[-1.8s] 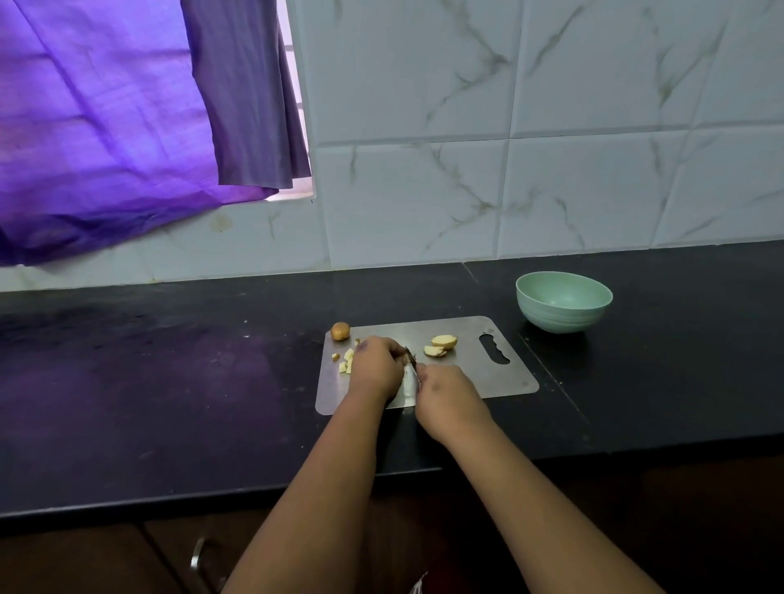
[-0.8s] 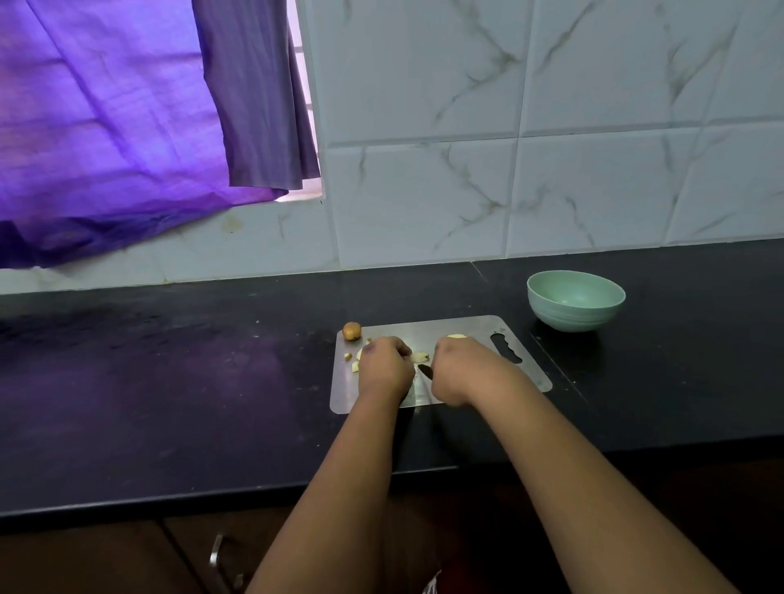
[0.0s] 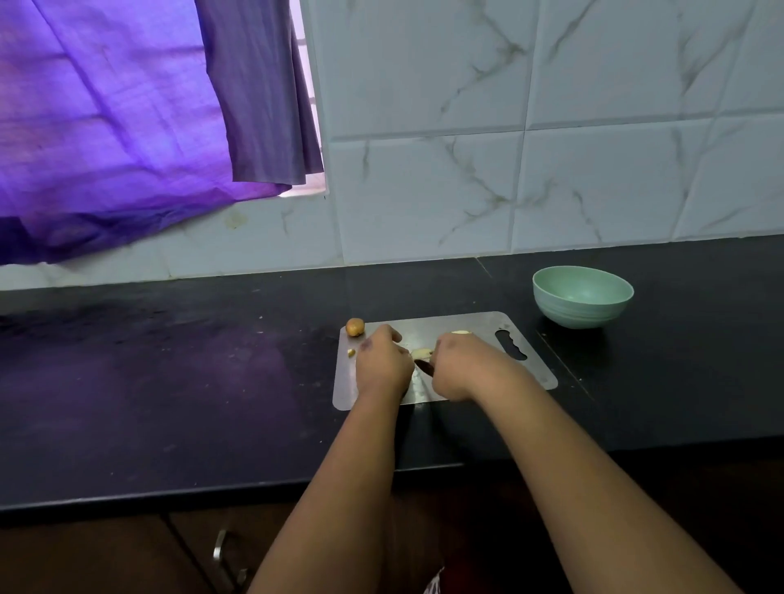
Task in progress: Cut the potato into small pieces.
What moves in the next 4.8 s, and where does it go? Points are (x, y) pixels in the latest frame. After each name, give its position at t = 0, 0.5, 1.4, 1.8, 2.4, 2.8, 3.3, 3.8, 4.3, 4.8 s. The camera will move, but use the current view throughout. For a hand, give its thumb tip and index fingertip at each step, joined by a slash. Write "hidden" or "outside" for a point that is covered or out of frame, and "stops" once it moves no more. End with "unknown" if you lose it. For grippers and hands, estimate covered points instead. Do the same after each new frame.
small knife with black handle: (424, 366) (473, 316) (477, 310) (477, 310) (455, 355) (449, 352) (477, 321) (474, 327) (451, 354) (441, 359)
potato slice: (450, 346) (450, 346) (448, 349) (446, 352) (437, 350) (437, 351) (440, 348) (436, 350) (433, 352) (426, 352)
left hand: (396, 349)/(395, 338) (428, 345)/(430, 346) (447, 342)/(441, 340) (453, 348)/(440, 343) (440, 346)/(437, 344) (436, 350)/(438, 348) (450, 342)/(439, 328) (440, 340)/(438, 330) (433, 349)/(429, 343) (427, 351)/(429, 345)
right hand: (451, 371)/(438, 368) (481, 334)/(479, 310) (483, 334)/(485, 308) (483, 333)/(483, 308) (467, 365)/(455, 346) (470, 368)/(460, 368) (485, 328)/(475, 314) (484, 339)/(480, 320) (462, 366)/(452, 347) (456, 369)/(445, 352)

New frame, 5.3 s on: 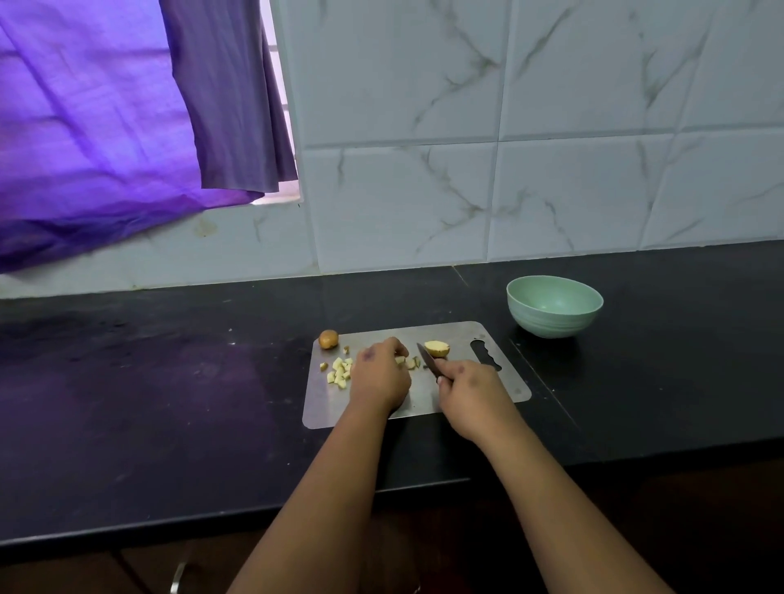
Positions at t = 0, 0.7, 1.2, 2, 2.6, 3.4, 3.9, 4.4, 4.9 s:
small knife with black handle: (430, 361) (418, 368) (447, 381) (459, 318) (434, 326) (426, 329) (430, 339) (436, 335) (434, 356)
left hand: (398, 360)/(402, 351) (397, 363)/(407, 359) (397, 356)/(402, 350) (443, 359)/(437, 360) (418, 389)/(415, 381) (318, 378)/(320, 362) (393, 357)/(398, 351) (405, 360)/(414, 356) (412, 359)/(405, 353)
right hand: (445, 373)/(430, 360) (435, 383)/(423, 383) (464, 369)/(456, 367) (466, 344)/(465, 316) (447, 352)/(441, 323) (440, 355)/(434, 326) (441, 358)/(433, 332) (447, 355)/(440, 329) (446, 366)/(439, 345)

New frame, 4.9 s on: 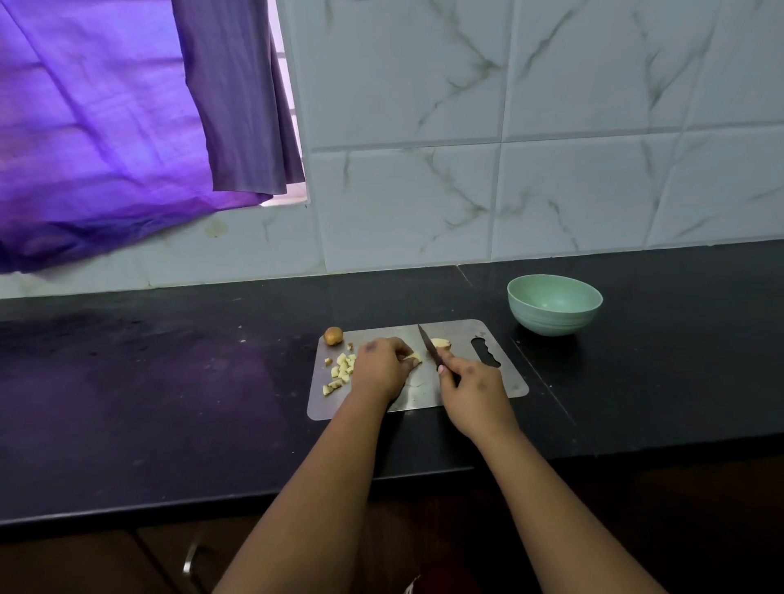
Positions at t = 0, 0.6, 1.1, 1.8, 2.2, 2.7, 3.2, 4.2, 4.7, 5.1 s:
small knife with black handle: (434, 352) (416, 362) (415, 364) (433, 373) (436, 327) (448, 320) (468, 317) (448, 342) (440, 356) (430, 360)
potato half: (441, 344) (441, 344) (441, 344) (441, 344) (441, 344) (441, 344) (441, 344) (419, 353) stops
left hand: (413, 355)/(407, 349) (402, 358)/(407, 358) (400, 354)/(403, 353) (397, 350)/(392, 348) (422, 351)/(419, 347) (378, 344)/(374, 348) (431, 343)/(427, 305) (412, 348)/(412, 340) (406, 350)/(408, 337) (406, 350)/(411, 342)
right hand: (445, 362)/(438, 341) (438, 371)/(429, 365) (427, 379)/(416, 370) (449, 362)/(443, 360) (444, 349)/(438, 324) (453, 342)/(453, 315) (475, 337)/(477, 317) (456, 354)/(455, 332) (450, 362)/(449, 343) (440, 372)/(438, 350)

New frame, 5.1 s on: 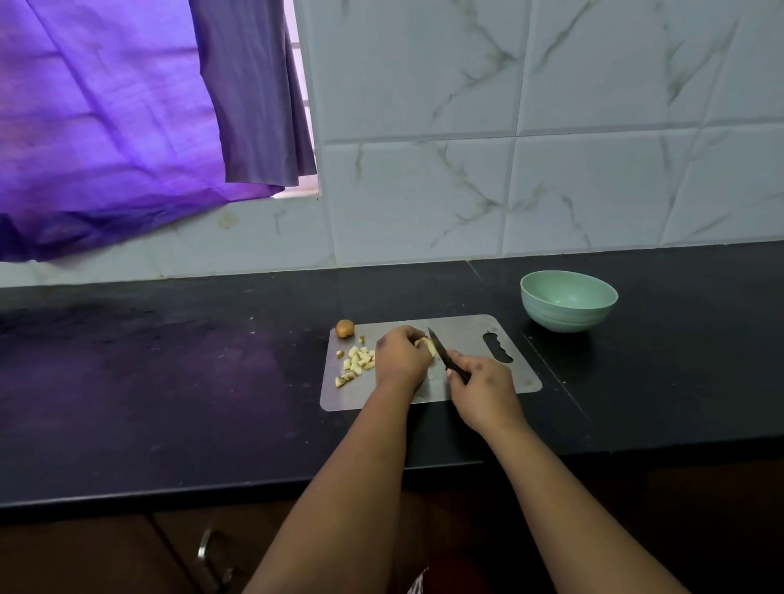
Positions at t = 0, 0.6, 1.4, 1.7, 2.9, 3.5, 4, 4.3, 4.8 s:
small knife with black handle: (443, 354) (434, 355) (436, 355) (429, 347) (428, 350) (438, 372) (427, 346) (422, 347) (428, 365)
right hand: (454, 366)/(451, 344) (448, 363)/(434, 365) (446, 369)/(440, 349) (443, 364)/(432, 358) (439, 360)/(430, 350) (464, 392)/(451, 391) (438, 364)/(431, 344) (435, 362)/(427, 354) (446, 377)/(439, 379)

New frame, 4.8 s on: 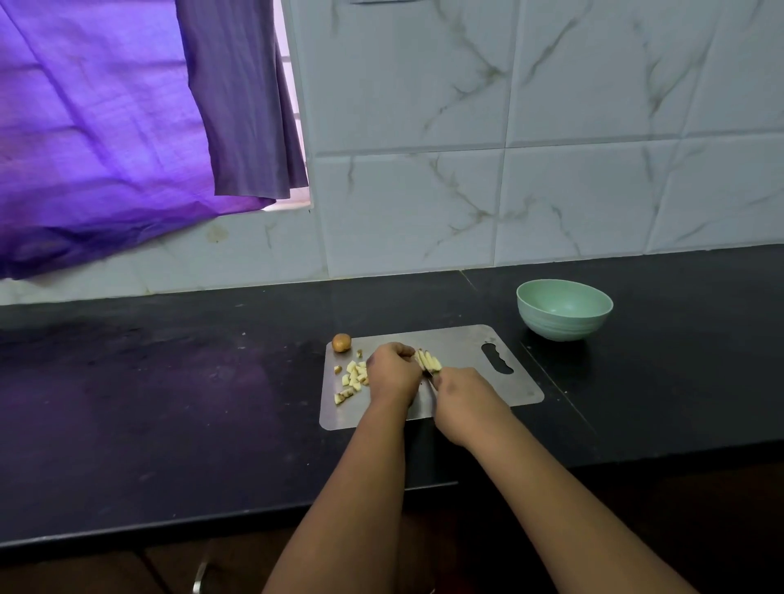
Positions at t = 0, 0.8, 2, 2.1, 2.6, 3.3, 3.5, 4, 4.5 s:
small knife with black handle: (430, 378) (439, 372) (432, 368) (430, 367) (441, 375) (457, 387) (455, 386) (451, 380) (454, 373)
left hand: (407, 360)/(411, 351) (416, 355)/(411, 349) (416, 359)/(420, 356) (415, 359)/(420, 358) (414, 363)/(418, 357) (413, 363)/(414, 350) (436, 367)/(425, 364) (423, 360)/(417, 349) (424, 362)/(421, 352)
right hand: (449, 390)/(441, 392) (449, 380)/(441, 360) (446, 384)/(435, 375) (444, 385)/(430, 378) (446, 390)/(437, 379) (472, 393)/(458, 386) (467, 391)/(452, 385) (472, 388)/(456, 378) (473, 378)/(458, 359)

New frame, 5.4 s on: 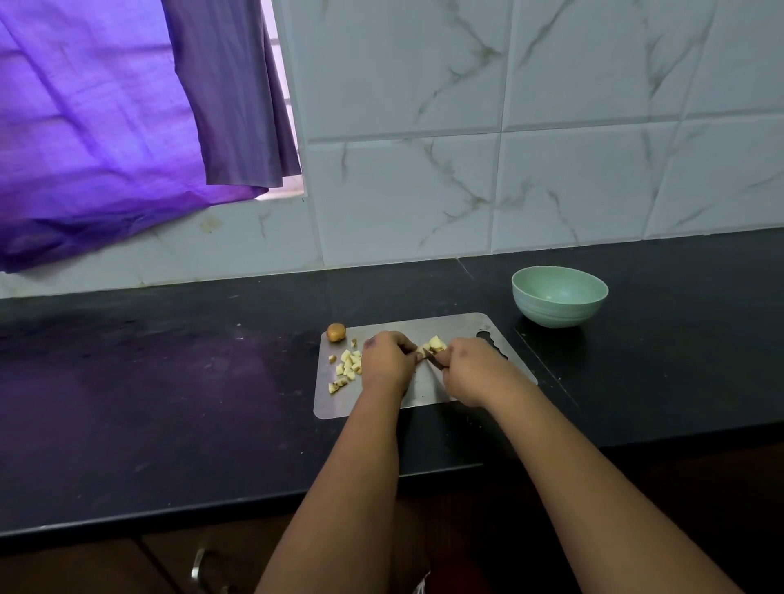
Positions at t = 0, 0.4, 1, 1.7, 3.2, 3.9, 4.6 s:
small knife with black handle: (434, 360) (443, 348) (428, 362) (419, 362) (469, 316) stops
potato half: (421, 353) (418, 353) (415, 354) (411, 353) (443, 344) stops
left hand: (415, 352)/(414, 350) (410, 353)/(408, 353) (404, 353)/(407, 353) (401, 354)/(405, 353) (402, 334)/(395, 329) (439, 344)/(441, 354) (412, 337)/(414, 335)
right hand: (450, 367)/(441, 367) (464, 361)/(443, 346) (446, 367)/(442, 366) (432, 372)/(426, 377) (477, 333)/(476, 313) stops

